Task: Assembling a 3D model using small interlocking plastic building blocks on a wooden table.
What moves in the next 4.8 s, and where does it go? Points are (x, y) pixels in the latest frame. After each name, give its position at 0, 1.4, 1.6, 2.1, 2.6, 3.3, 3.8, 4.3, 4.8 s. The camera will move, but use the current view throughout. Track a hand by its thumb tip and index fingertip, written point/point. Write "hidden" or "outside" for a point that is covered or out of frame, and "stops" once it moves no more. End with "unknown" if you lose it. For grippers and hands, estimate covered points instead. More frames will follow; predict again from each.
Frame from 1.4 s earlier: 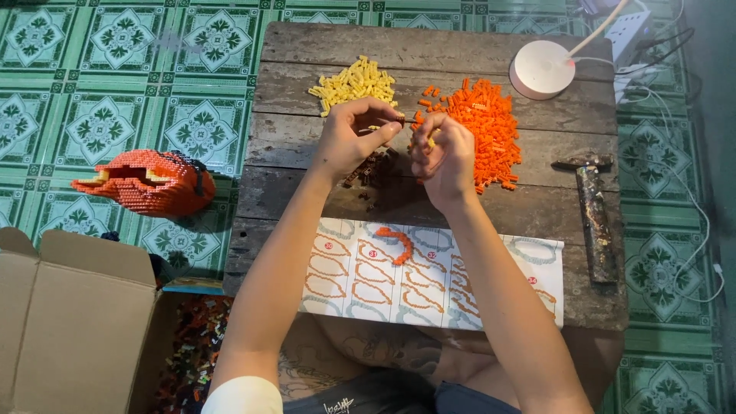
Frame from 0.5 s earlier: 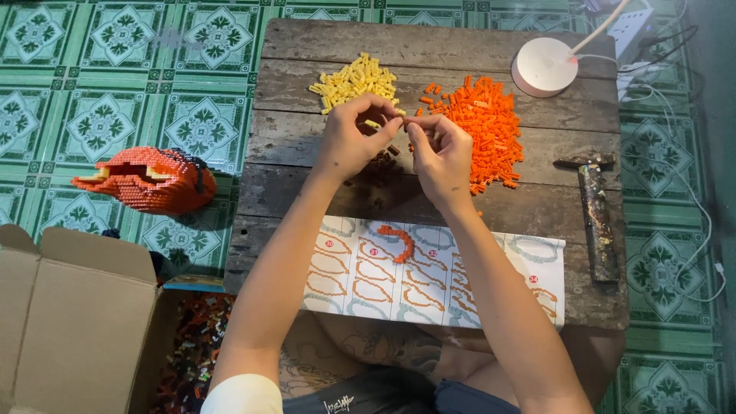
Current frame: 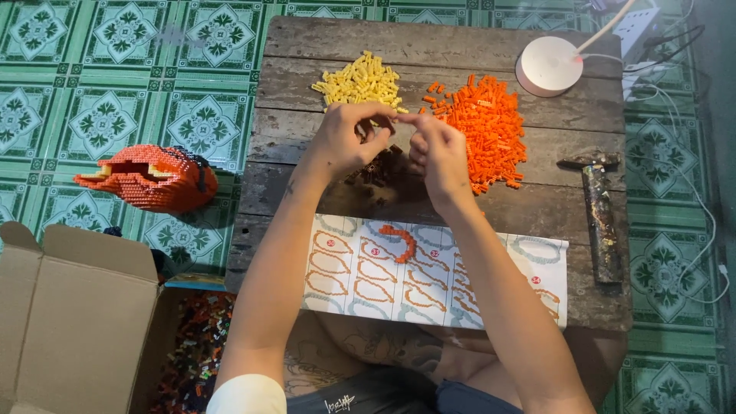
curved orange block strip: (407, 237) (389, 227) (387, 196) (414, 117) (399, 121) (409, 123) (409, 128) (422, 118) (421, 120)
left hand: (382, 128)/(399, 117) (368, 94)/(369, 98) (383, 97)/(390, 111) (411, 126)/(414, 116) (408, 118)/(413, 113) (409, 122)/(414, 122) (412, 124)/(412, 130) (409, 118)/(425, 115) (420, 127)/(426, 113)
right hand: (422, 118)/(400, 117) (381, 238)/(380, 229) (386, 187)/(380, 174) (437, 113)/(436, 105) (422, 128)/(421, 125) (426, 123)/(421, 118) (419, 129)/(421, 122) (432, 125)/(439, 120) (432, 120)/(429, 115)

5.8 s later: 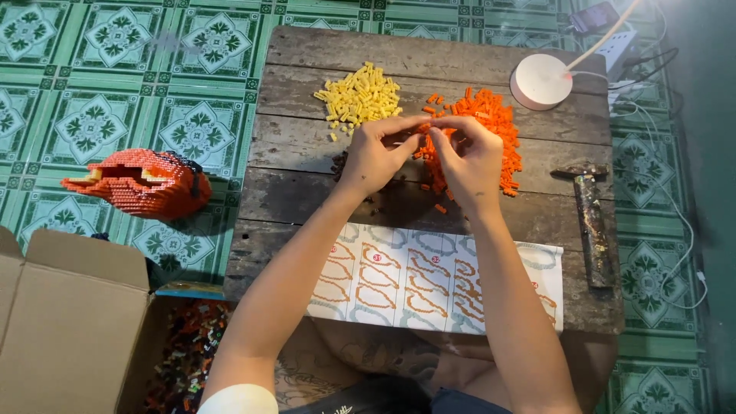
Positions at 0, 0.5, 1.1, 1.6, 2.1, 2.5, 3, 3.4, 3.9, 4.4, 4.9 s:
left hand: (417, 136)/(427, 118) (422, 138)/(424, 118) (419, 134)/(421, 121) (420, 139)/(422, 127) (421, 137)/(426, 119) (421, 134)/(421, 124) (418, 129)/(422, 119) (419, 136)/(422, 124) (420, 133)/(423, 124) (419, 139)/(424, 127) (430, 158)/(433, 137)
right hand: (431, 129)/(431, 121) (440, 124)/(439, 115) (454, 127)/(453, 121) (436, 132)/(434, 125) (439, 130)/(434, 122) (448, 120)/(447, 103) (452, 126)/(444, 111) (435, 132)/(433, 123) (434, 133)/(430, 125) (436, 136)/(428, 126) (467, 111)/(469, 102)

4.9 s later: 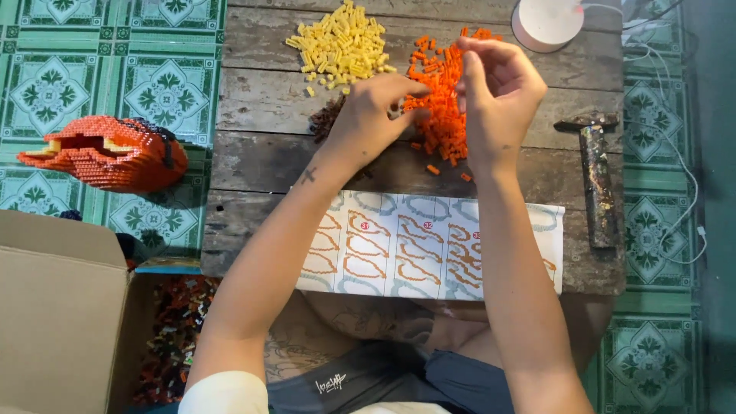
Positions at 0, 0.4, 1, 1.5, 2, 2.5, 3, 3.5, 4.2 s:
orange block animal head model: (113, 153) (113, 153) (113, 153) (113, 153) (113, 153) (119, 153) (136, 150) (140, 154) (141, 155)
left hand: (424, 116)/(428, 91) (421, 117)/(414, 117) (393, 259)/(399, 227) (332, 257)/(336, 247) (125, 179)/(87, 165) (144, 158)/(82, 150) (148, 183)/(91, 171) (161, 169)/(111, 177) (164, 173)/(122, 180)
right hand: (467, 58)/(470, 46) (495, 47)/(502, 43) (589, 31)/(600, 21) (607, 157)/(610, 160) (511, 201)/(514, 196) (509, 203)/(513, 198) (504, 205)/(508, 201) stops

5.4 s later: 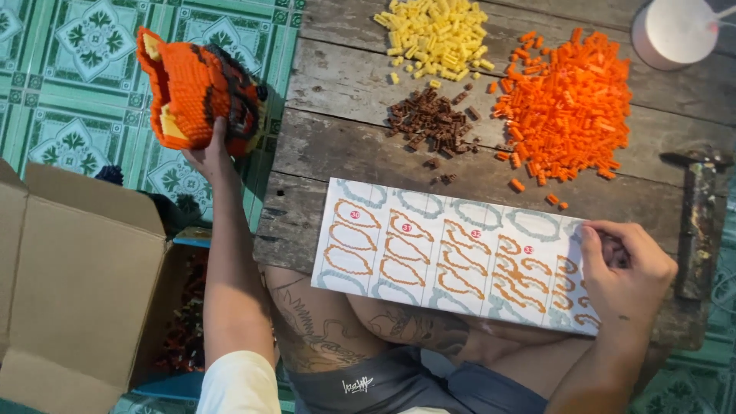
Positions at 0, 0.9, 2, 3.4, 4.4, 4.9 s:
orange block animal head model: (201, 97) (215, 92) (234, 102) (233, 97) (242, 96) (245, 93)
left hand: (219, 121)/(187, 124) (223, 129)/(168, 117) (193, 130)/(177, 99) (224, 119)/(189, 97) (234, 126)/(199, 84) (237, 123)/(200, 81)

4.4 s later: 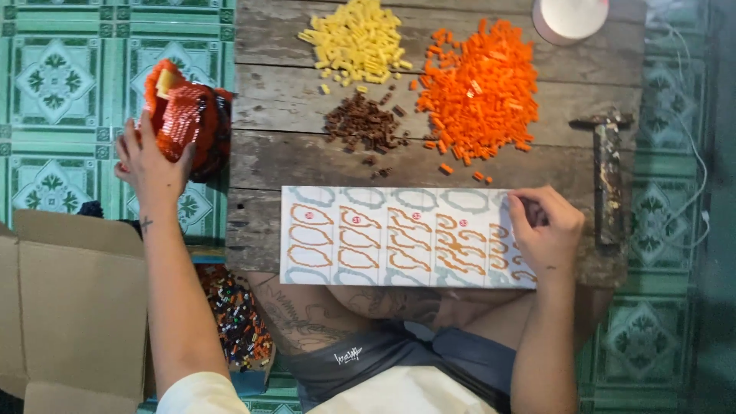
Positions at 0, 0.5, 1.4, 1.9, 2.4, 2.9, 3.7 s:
orange block animal head model: (187, 122) (186, 119) (175, 131) (177, 136) (180, 136) (190, 133) (181, 124)
left hand: (191, 147)/(147, 113) (193, 144)/(148, 110) (174, 159)/(130, 161) (172, 162)/(149, 165) (176, 161)/(162, 163) (160, 162)/(155, 156) (154, 112)/(139, 108)

